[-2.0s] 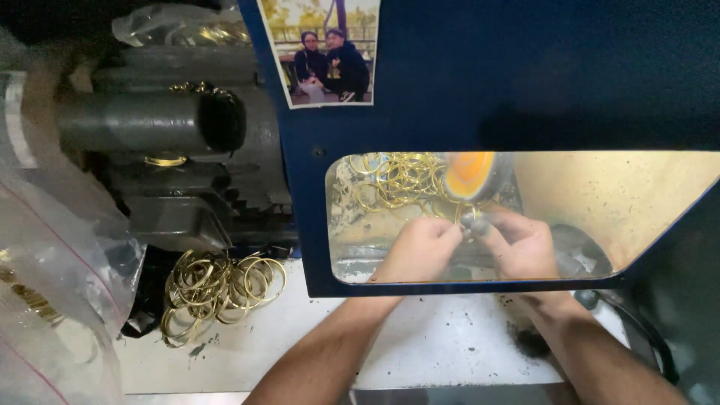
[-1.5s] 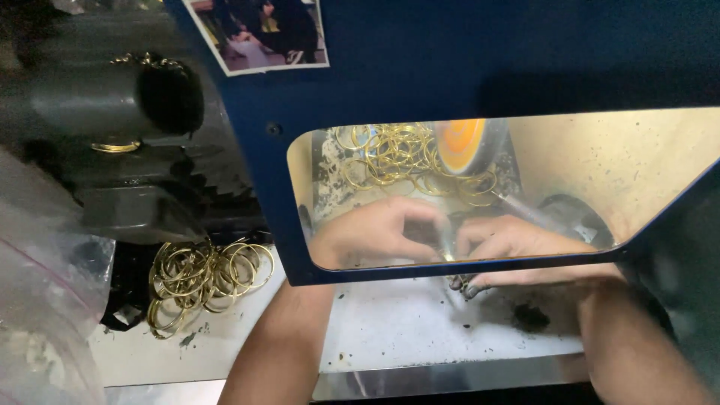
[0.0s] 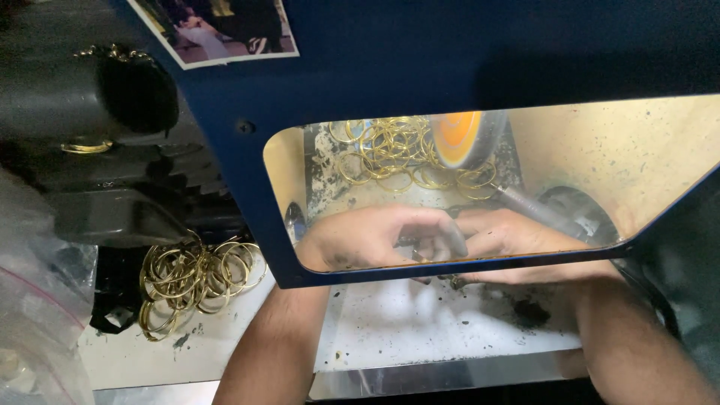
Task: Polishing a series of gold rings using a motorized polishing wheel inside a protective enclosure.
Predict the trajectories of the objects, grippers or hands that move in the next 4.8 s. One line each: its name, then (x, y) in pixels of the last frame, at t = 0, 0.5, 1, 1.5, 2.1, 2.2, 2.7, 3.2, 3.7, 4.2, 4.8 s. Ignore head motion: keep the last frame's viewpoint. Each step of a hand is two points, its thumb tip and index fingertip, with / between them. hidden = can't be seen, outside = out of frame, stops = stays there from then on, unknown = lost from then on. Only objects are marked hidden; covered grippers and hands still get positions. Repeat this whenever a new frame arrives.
gold bangle ring: (433, 254) (418, 196) (410, 180) (409, 177) (427, 184) (437, 187) (447, 182) (438, 175) (451, 189) (447, 182) (455, 186)
green polishing compound bar: (440, 252) (440, 252) (445, 188) (448, 182) (443, 242) stops
left hand: (438, 290)/(465, 254) (423, 200)/(426, 186) (412, 178)/(413, 162) (408, 177)/(411, 160) (427, 188)/(433, 175) (440, 198)/(443, 179) (434, 185)/(438, 170) (422, 166)/(430, 164) (431, 197)/(444, 185) (425, 172)/(439, 170) (436, 185)/(444, 174)
right hand: (447, 276)/(464, 285) (445, 249)/(439, 211) (447, 199)/(452, 175) (435, 187)/(437, 171) (438, 209)/(447, 171) (441, 202)/(445, 184) (461, 191)/(454, 172) (459, 184)/(451, 168) (470, 190)/(461, 171) (467, 176)/(451, 182) (469, 189)/(458, 185)

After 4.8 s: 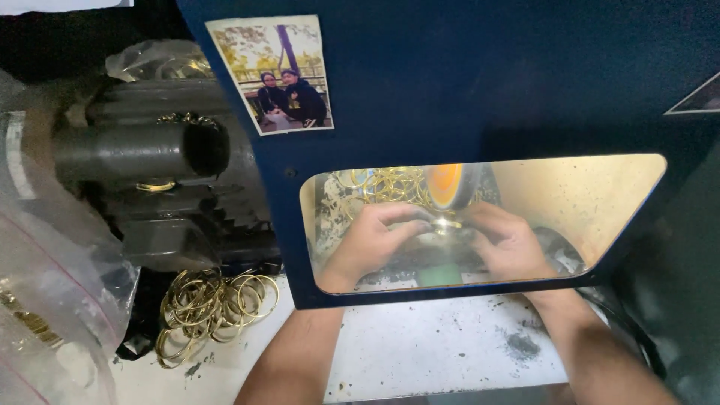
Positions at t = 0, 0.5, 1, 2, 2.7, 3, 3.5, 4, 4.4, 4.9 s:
gold bangle ring: (448, 225) (441, 219) (447, 230) (446, 221) (443, 221) (440, 248) (429, 285) (442, 242) (448, 233) (447, 228)
left hand: (431, 223)/(437, 214) (422, 205)/(428, 198) (432, 230)/(445, 225) (428, 218)/(432, 208) (421, 210)/(425, 199) (428, 245)/(435, 230) (425, 287)/(440, 272) (428, 242)/(434, 235) (441, 228)/(443, 221) (438, 222)/(429, 216)
right hand: (460, 228)/(450, 225) (455, 222)/(443, 219) (459, 234)/(445, 228) (458, 233)/(446, 219) (455, 225)/(447, 215) (455, 271)/(446, 279) (444, 310)/(445, 318) (464, 254)/(448, 245) (452, 257)/(440, 248) (441, 233)/(444, 223)

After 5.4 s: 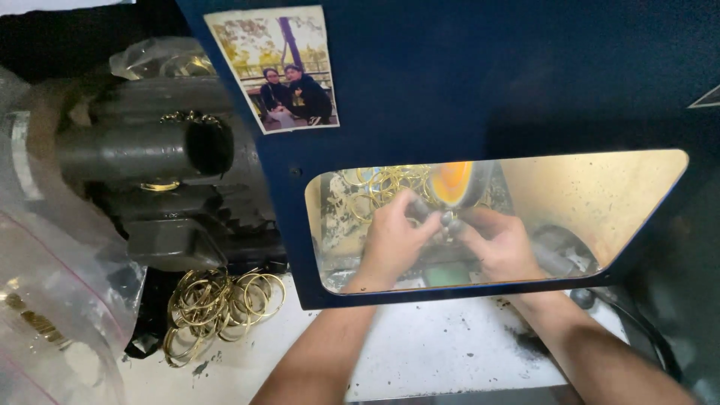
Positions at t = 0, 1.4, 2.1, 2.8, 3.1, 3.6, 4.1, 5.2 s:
gold bangle ring: (447, 224) (445, 284) (441, 282) (444, 282) (448, 269) (459, 226) (446, 218) (450, 223)
left hand: (443, 220)/(427, 217) (439, 292)/(455, 274) (448, 300)/(466, 272) (440, 288)/(454, 271) (443, 277)/(446, 264) (448, 217)/(451, 212) (429, 202)/(435, 199) (432, 217)/(439, 208)
right hand: (446, 226)/(450, 216) (458, 315)/(474, 320) (448, 300)/(456, 313) (464, 299)/(459, 310) (465, 287)/(457, 281) (472, 231)/(469, 210) (454, 219)/(456, 210) (465, 235)/(459, 220)

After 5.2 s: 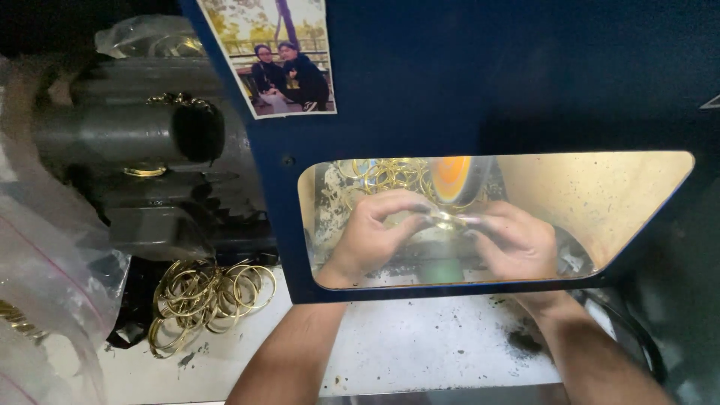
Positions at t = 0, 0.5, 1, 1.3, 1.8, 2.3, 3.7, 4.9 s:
gold bangle ring: (449, 220) (453, 228) (458, 217) (451, 214) (456, 218) (436, 212) (451, 219) (449, 215)
left hand: (430, 214)/(439, 204) (440, 228)/(443, 219) (439, 210)/(446, 209) (431, 204)/(439, 205) (435, 214)/(441, 207) (420, 202)/(422, 196) (445, 216)/(426, 207) (426, 206)/(431, 197)
right hand: (463, 233)/(458, 218) (461, 228)/(455, 219) (470, 218)/(459, 201) (459, 216)/(453, 205) (468, 224)/(457, 210) (453, 219)/(444, 208) (448, 226)/(438, 224) (468, 220)/(459, 202)

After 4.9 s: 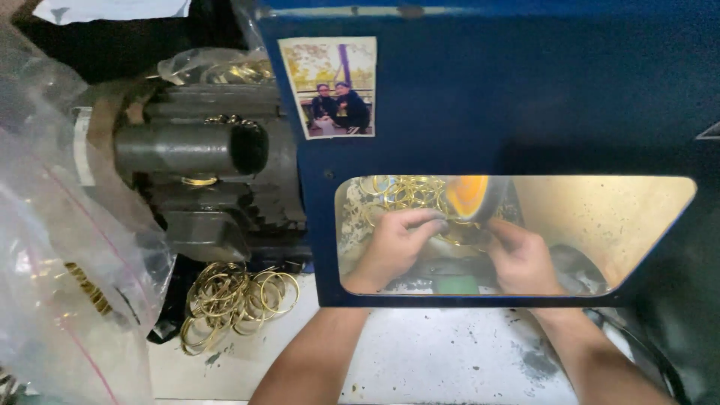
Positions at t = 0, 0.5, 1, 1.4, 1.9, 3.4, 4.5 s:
left hand: (443, 222)/(448, 215) (456, 233)/(467, 231) (456, 235)/(462, 224) (449, 225)/(454, 218) (468, 256)/(462, 234) (448, 233)/(455, 215) (458, 231)/(458, 229)
right hand: (484, 239)/(475, 221) (488, 234)/(476, 223) (485, 230)/(476, 217) (492, 227)/(482, 218) (454, 247)/(459, 238) (481, 241)/(476, 229) (474, 258)/(457, 246)

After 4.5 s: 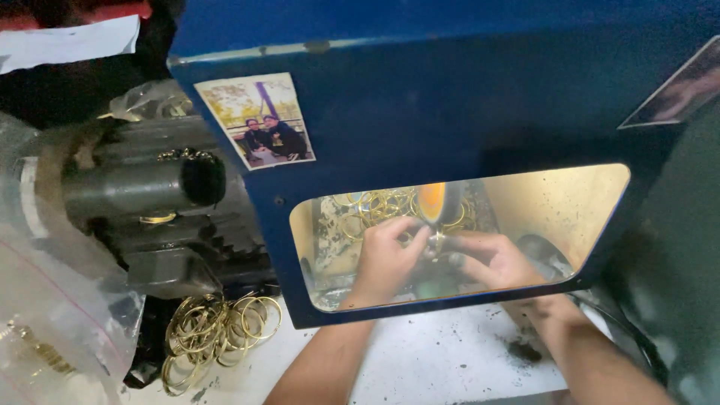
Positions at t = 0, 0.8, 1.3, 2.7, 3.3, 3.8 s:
gold bangle ring: (436, 242) (414, 238) (406, 235) (422, 239) stops
left hand: (430, 231)/(430, 229) (397, 234)/(398, 236) (392, 229)/(392, 226) (420, 231)/(410, 220) (416, 228)/(410, 208) (416, 224)/(408, 201)
right hand: (446, 255)/(429, 246) (454, 257)/(425, 231) (456, 268)/(426, 248) (444, 261)/(424, 245) (442, 258)/(424, 245) (443, 256)/(422, 230)

